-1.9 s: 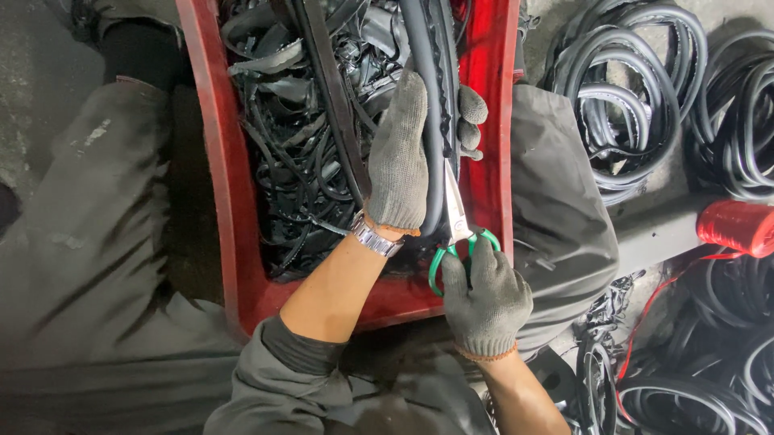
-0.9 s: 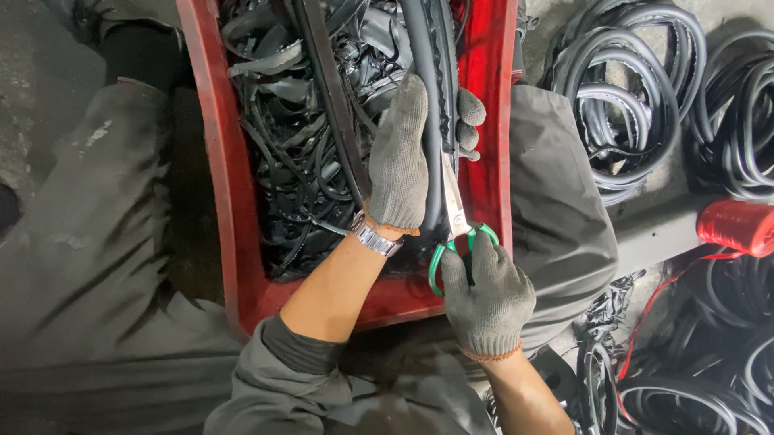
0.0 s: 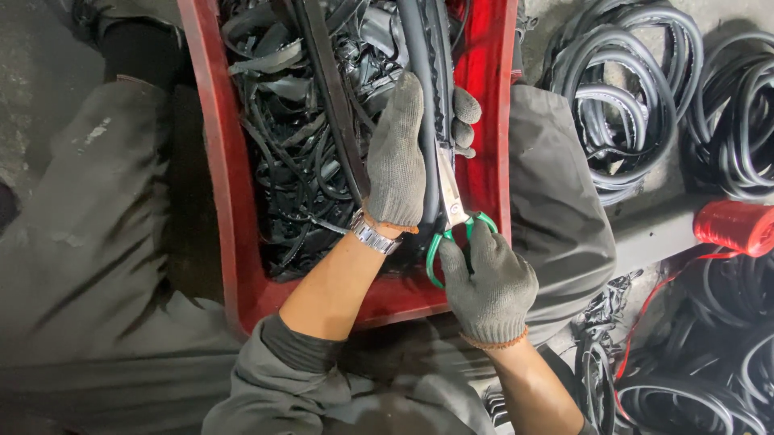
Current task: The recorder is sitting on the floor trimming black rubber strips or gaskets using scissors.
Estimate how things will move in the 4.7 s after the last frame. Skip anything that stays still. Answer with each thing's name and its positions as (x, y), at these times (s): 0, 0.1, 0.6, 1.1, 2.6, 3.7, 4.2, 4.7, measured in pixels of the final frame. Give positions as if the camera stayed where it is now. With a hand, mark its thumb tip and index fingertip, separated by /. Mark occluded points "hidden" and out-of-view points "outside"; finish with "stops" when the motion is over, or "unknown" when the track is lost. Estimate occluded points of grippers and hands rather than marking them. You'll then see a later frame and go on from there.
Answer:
green-handled scissors: (456, 216) (456, 215) (457, 203) (460, 197) (461, 210) (455, 232) (452, 241) (454, 225)
left hand: (407, 82)/(451, 83) (406, 82)/(450, 83) (415, 87)/(451, 89) (412, 87)/(453, 99) (418, 105)/(456, 103) (413, 152)/(441, 150) (406, 145)/(439, 137) (410, 149)/(434, 151)
right hand: (444, 243)/(472, 223) (444, 241)/(472, 221) (443, 230)/(472, 212) (448, 225)/(476, 205) (448, 238)/(478, 222) (441, 257)/(469, 255) (440, 266)/(470, 244) (442, 251)/(470, 238)

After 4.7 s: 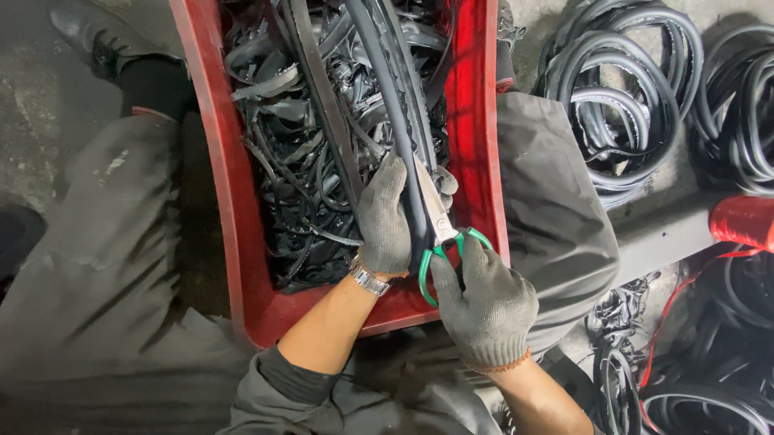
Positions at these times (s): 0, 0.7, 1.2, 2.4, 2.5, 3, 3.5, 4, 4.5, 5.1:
green-handled scissors: (444, 232) (440, 234) (458, 260) (427, 236) (428, 236) (432, 252) (425, 242) (434, 244) (434, 237) (434, 230)
black rubber gasket: (408, 133) (398, 135) (433, 116) (390, 138) (389, 138) (386, 140) (385, 139) (394, 142) (394, 143) (404, 141)
left hand: (395, 163)/(419, 162) (351, 114)/(410, 103) (395, 111)/(406, 47) (356, 100)/(400, 96) (356, 100)/(400, 99) (352, 95)/(393, 90) (339, 98)/(370, 83) (359, 105)/(400, 79) (360, 116)/(406, 120) (378, 123)/(410, 93)
right hand: (433, 258)/(460, 243) (434, 260)/(455, 247) (444, 284)/(470, 264) (414, 260)/(443, 242) (415, 260)/(443, 242) (425, 273)/(445, 249) (413, 265)/(442, 240) (428, 268)/(450, 246) (425, 263)/(451, 242) (425, 256)/(451, 239)

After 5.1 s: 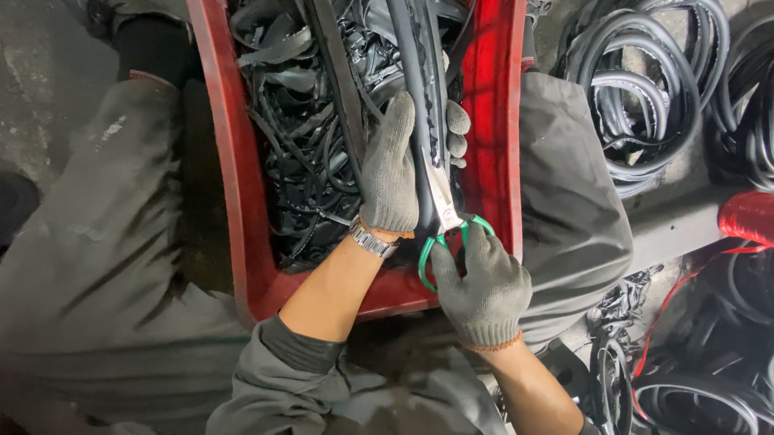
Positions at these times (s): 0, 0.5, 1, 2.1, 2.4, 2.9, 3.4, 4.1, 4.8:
green-handled scissors: (449, 220) (458, 220) (462, 223) (463, 196) (460, 185) (452, 206) (451, 269) (451, 244) (442, 264)
black rubber gasket: (427, 123) (428, 123) (434, 121) (437, 115) (432, 115) (421, 117) (427, 132) (422, 141) (412, 139)
left hand: (402, 101)/(437, 70) (404, 99)/(442, 71) (408, 104)/(446, 77) (418, 114)/(453, 114) (415, 119)/(446, 113) (385, 89)/(440, 80) (392, 115)/(436, 120) (386, 122)/(429, 119) (373, 106)/(411, 95)
right hand: (437, 246)/(466, 230) (445, 243)/(471, 227) (448, 246)/(475, 225) (446, 222)/(478, 208) (446, 211)/(478, 205) (443, 232)/(466, 221) (438, 292)/(467, 263) (439, 272)/(468, 252) (428, 292)/(458, 264)

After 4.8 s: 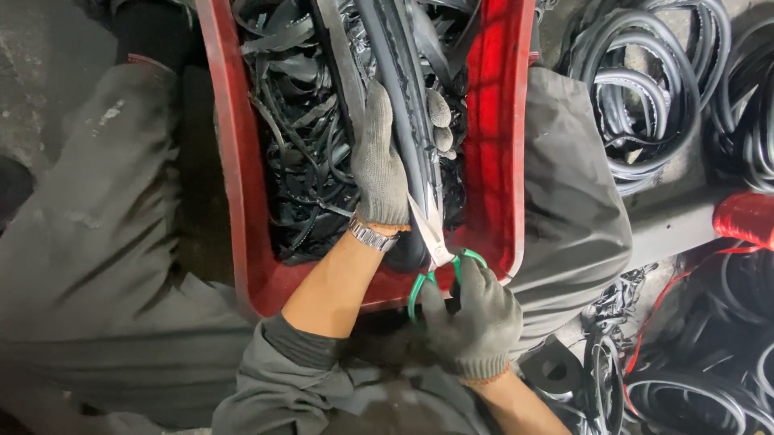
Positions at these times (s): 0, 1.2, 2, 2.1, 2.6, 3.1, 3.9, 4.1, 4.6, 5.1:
green-handled scissors: (440, 256) (454, 227) (466, 232) (466, 232) (464, 226) (462, 216) (467, 195) (465, 213) (483, 244) (456, 226)
black rubber gasket: (414, 127) (430, 125) (432, 122) (431, 121) (435, 119) (436, 118) (442, 105) (432, 111) (475, 91) (442, 108)
left hand: (375, 90)/(415, 80) (401, 109)/(436, 103) (405, 111)/(432, 103) (407, 112)/(436, 104) (411, 112)/(439, 105) (416, 114)/(442, 114) (419, 111)/(447, 107) (390, 53)/(446, 62) (433, 8)/(509, 50) (418, 68)/(456, 73)
right hand: (425, 284)/(457, 256) (444, 255)/(474, 233) (457, 258)/(481, 239) (457, 258)/(480, 238) (452, 254)/(477, 236) (448, 245)/(474, 227) (454, 228)/(477, 220) (454, 240)/(477, 231) (466, 267)/(499, 238) (445, 254)/(475, 232)

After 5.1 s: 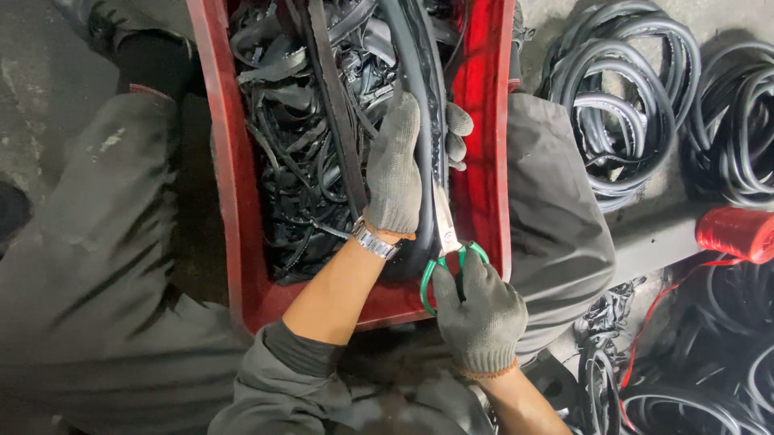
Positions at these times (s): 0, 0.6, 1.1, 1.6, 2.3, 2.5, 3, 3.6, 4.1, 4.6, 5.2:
green-handled scissors: (449, 243) (456, 227) (452, 204) (443, 249) (453, 235) (457, 239) (466, 224) (464, 227) (468, 226) (460, 217) (467, 249)
left hand: (407, 99)/(442, 102) (419, 116)/(448, 118) (410, 117)/(439, 125) (393, 110)/(432, 111) (401, 119)/(432, 111) (407, 124)/(435, 108) (416, 132)/(440, 123) (422, 136)/(444, 120) (424, 140)/(447, 121) (421, 143)/(449, 127) (397, 54)/(462, 64)
right hand: (438, 269)/(466, 248) (442, 250)/(466, 237) (440, 233)/(463, 223) (431, 275)/(462, 247) (442, 258)/(465, 244) (447, 264)/(468, 249) (453, 249)/(477, 242) (454, 254)/(475, 240) (458, 251)/(478, 234) (445, 247)/(474, 237) (453, 278)/(476, 258)

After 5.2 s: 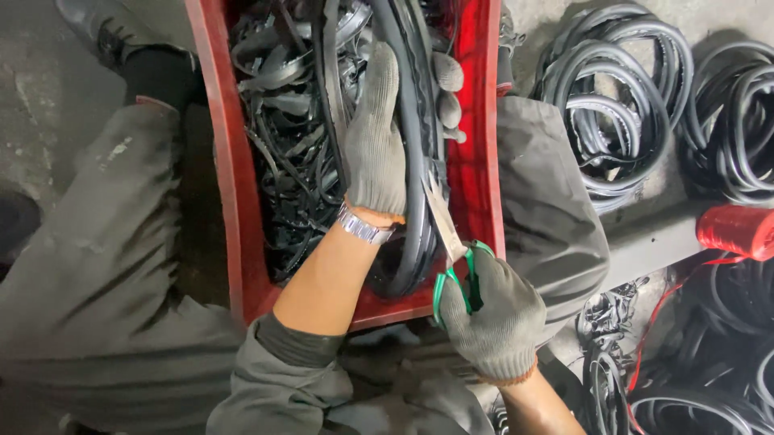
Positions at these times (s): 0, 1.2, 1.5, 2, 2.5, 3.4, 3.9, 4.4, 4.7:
green-handled scissors: (456, 250) (441, 243) (442, 235) (440, 224) (440, 202) (442, 230) (442, 247) (438, 220) (440, 216)
black rubber gasket: (418, 135) (419, 142) (419, 141) (417, 132) (410, 127) (400, 133) (411, 145) (407, 133) (405, 135)
left hand: (372, 67)/(436, 73) (400, 108)/(429, 104) (398, 114)/(426, 105) (396, 128)/(424, 127) (399, 132)/(420, 132) (349, 91)/(411, 84) (380, 132)/(417, 115) stops
right hand: (444, 279)/(466, 259) (432, 267)/(458, 245) (431, 260)/(454, 247) (428, 250)/(452, 234) (431, 229)/(455, 223) (438, 255)/(453, 235) (431, 274)/(459, 254) (424, 250)/(458, 234) (430, 246)/(455, 234)

